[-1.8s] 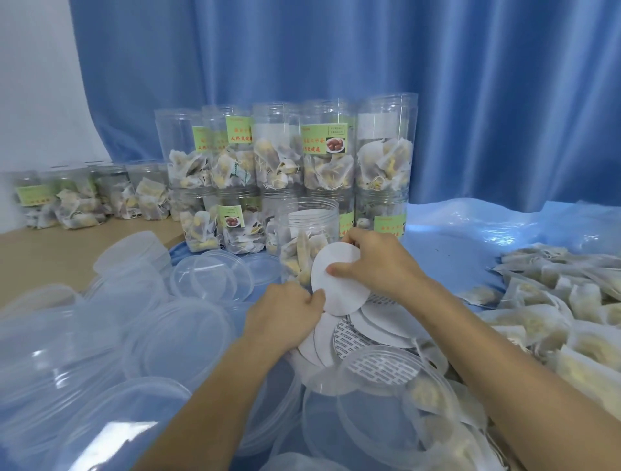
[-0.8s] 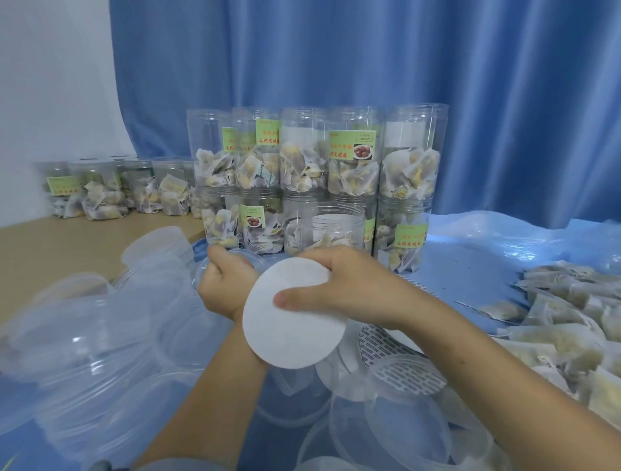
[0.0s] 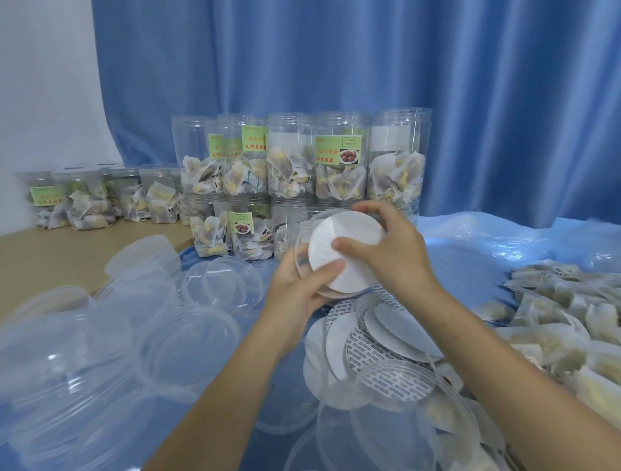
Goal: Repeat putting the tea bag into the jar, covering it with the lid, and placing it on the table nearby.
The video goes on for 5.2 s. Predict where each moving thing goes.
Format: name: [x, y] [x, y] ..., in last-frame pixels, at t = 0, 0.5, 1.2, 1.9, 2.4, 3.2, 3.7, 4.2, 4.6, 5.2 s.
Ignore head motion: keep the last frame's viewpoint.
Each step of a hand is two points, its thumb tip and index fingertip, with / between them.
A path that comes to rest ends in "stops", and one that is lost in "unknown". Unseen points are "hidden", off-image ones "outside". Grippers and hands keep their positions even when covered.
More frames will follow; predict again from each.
white round seal liner: [346, 252] [329, 252] [327, 212] [336, 219] [373, 247] [369, 244] [376, 251] [382, 251] [377, 245] [368, 239]
clear plastic lid: [330, 254] [328, 250] [327, 215] [334, 222] [372, 247] [367, 246] [373, 252] [380, 252] [374, 246] [365, 241]
left hand: [338, 264]/[330, 244] [325, 266]/[320, 239] [307, 267]/[291, 261] [292, 248]/[298, 274] [300, 256]/[284, 255] [299, 256]/[292, 264] [297, 257]/[289, 262] [298, 256]/[289, 260] [297, 256]/[291, 265] [291, 252]/[291, 264]
right hand: [332, 237]/[352, 206] [337, 246]/[328, 240] [289, 234]/[296, 200] [328, 259]/[333, 211] [365, 256]/[364, 188] [361, 274]/[356, 198] [375, 299]/[356, 217] [365, 235]/[369, 202] [376, 282]/[357, 206] [343, 260]/[348, 198]

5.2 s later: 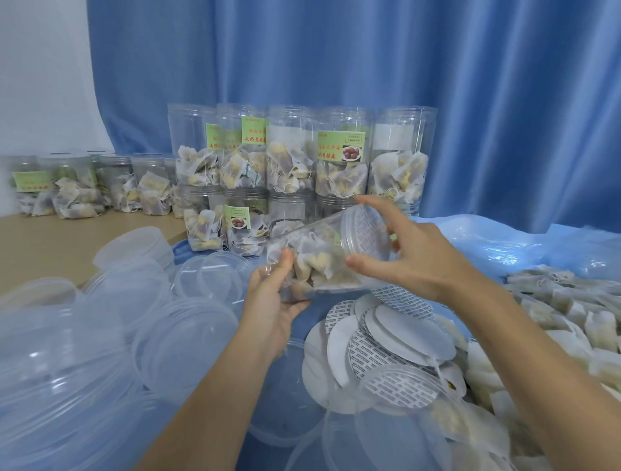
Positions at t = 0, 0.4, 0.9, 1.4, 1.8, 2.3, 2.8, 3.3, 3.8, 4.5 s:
white round seal liner: [368, 239] [367, 230] [364, 211] [349, 136] [267, 109] outside [20, 199] [96, 157] stops
clear plastic lid: [365, 241] [364, 232] [361, 213] [349, 140] [266, 115] outside [23, 203] [98, 160] stops
clear jar of tea bags: [325, 255] [324, 250] [324, 244] [339, 201] [254, 181] outside [42, 257] [104, 188] stops
left hand: [291, 249]/[290, 261] [294, 248]/[302, 259] [289, 244]/[297, 254] [286, 198]/[325, 228] [219, 196]/[194, 184] outside outside [22, 234]/[26, 209] [187, 176]/[208, 150] [369, 147]/[365, 150]
right hand: [347, 260]/[353, 196] [335, 249]/[357, 177] [323, 210]/[342, 164] [317, 167]/[397, 104] [134, 124]/[256, 84] outside outside [34, 208]/[62, 185] [138, 135]/[162, 140] [396, 150]/[397, 123]

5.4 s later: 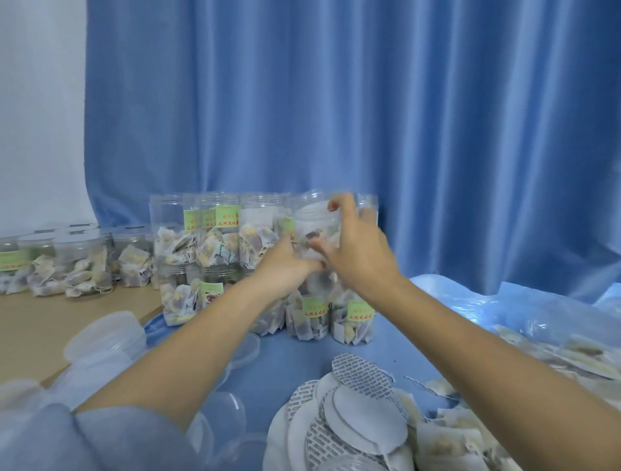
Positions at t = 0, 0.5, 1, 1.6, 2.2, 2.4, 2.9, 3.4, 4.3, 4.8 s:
clear jar of tea bags: [322, 243] [267, 351] [269, 336] [260, 357] stops
white tea bag: hidden hidden hidden hidden [303, 304] [285, 272] [270, 345] hidden hidden hidden
white round seal liner: hidden hidden hidden hidden [259, 399] [259, 399] [248, 412] [250, 383] [229, 405] [238, 377]
clear plastic lid: hidden hidden hidden hidden hidden hidden hidden [180, 376] [232, 390] [201, 383]
left hand: [323, 266]/[304, 235] [257, 372]/[246, 317] [283, 364]/[270, 340] [291, 379]/[283, 368] [256, 381]/[251, 362] [251, 383]/[247, 363] [238, 380]/[218, 364] [192, 409]/[176, 382] [251, 364]/[236, 337] [267, 382]/[199, 331]
right hand: [309, 236]/[330, 210] [252, 337]/[277, 304] [285, 361]/[299, 313] [425, 422]/[399, 411] [315, 285]/[312, 280] [301, 263]/[298, 259] [269, 396]/[281, 371] [290, 357]/[290, 357] [264, 371]/[263, 368] [285, 340]/[281, 343]

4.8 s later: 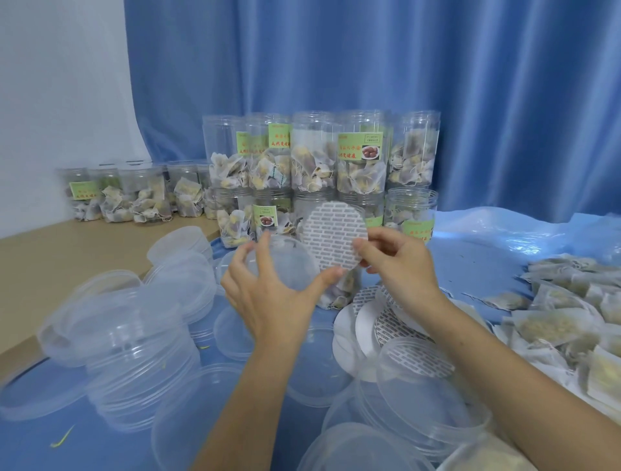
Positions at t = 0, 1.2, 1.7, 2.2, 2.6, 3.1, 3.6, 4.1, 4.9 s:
clear jar of tea bags: [335, 262] [335, 262] [335, 262] [332, 257] [352, 225] [329, 258] [328, 261] [328, 242] [8, 198]
white round seal liner: [335, 236] [327, 240] [325, 202] [333, 219] [414, 201] [386, 246] [385, 251] [366, 209] outside
clear plastic lid: [279, 269] [325, 244] [334, 209] [343, 225] [412, 206] [379, 249] [378, 252] [359, 214] [37, 133]
left hand: [344, 267]/[271, 228] [321, 240]/[324, 228] [288, 240]/[298, 236] [292, 245]/[298, 245] [309, 235]/[294, 231] [288, 247]/[292, 246] [286, 248]/[298, 248] [274, 231]/[308, 241] [7, 204]/outside
right hand: [354, 239]/[351, 240] [302, 286]/[308, 204] [307, 211]/[319, 189] [311, 249]/[323, 193] [387, 212]/[407, 162] [384, 283]/[378, 198] [377, 276]/[374, 207] [345, 249]/[368, 171] outside/[13, 91]

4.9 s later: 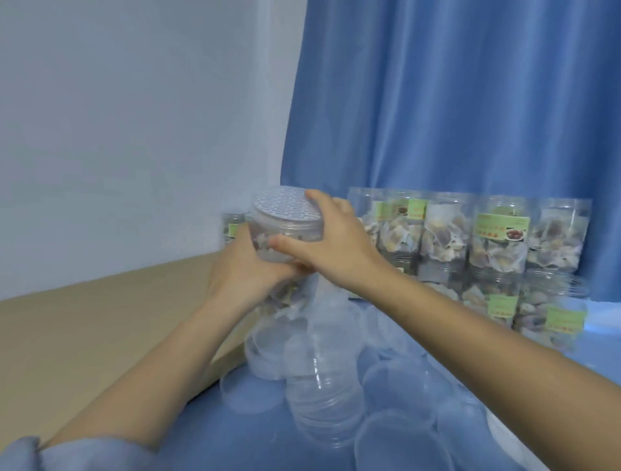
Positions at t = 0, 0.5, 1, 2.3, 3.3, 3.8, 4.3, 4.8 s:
clear jar of tea bags: [285, 254] [215, 298] [299, 247] [322, 246] stops
clear jar of tea bags: [550, 313] hidden hidden [574, 308] [539, 322] [534, 325] stops
white round seal liner: [288, 204] [216, 252] [303, 225] [321, 222] stops
clear plastic lid: [287, 209] [216, 256] [303, 227] [321, 224] stops
left hand: [310, 264]/[271, 240] [216, 293]/[198, 278] [279, 275]/[257, 256] [516, 293]/[516, 285] [486, 316]/[461, 287] [490, 336]/[468, 311] [489, 361]/[479, 327] [483, 364]/[461, 350]
right hand: [268, 241]/[301, 189] [187, 285]/[198, 248] [276, 268]/[272, 222] [563, 307]/[592, 268] [529, 304]/[533, 293] [581, 328]/[576, 314] [585, 363]/[588, 346] [514, 298]/[509, 274]

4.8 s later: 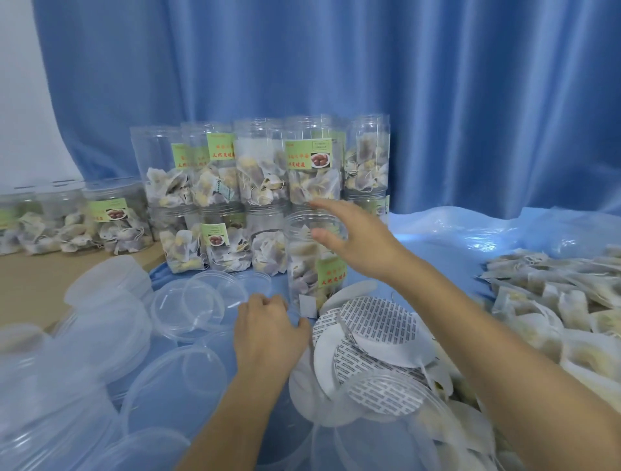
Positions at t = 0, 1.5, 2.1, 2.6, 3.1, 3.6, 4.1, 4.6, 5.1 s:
clear jar of tea bags: [316, 264] [316, 264] [316, 264] [316, 264] [316, 264] [306, 266] [298, 244] [289, 265] [296, 268]
white round seal liner: hidden [260, 326] [249, 343] [289, 232] [313, 208] [312, 217] [341, 203] [344, 243] [346, 243]
clear plastic lid: hidden hidden [248, 345] [289, 233] [313, 210] [311, 220] [339, 205] [343, 244] [345, 244]
right hand: [311, 232]/[309, 206] [265, 302]/[261, 291] [250, 349]/[228, 270] [291, 236]/[283, 209] [293, 218]/[297, 196] [301, 272]/[297, 206] [317, 235]/[339, 173] [346, 262]/[332, 193] [350, 268]/[331, 202]

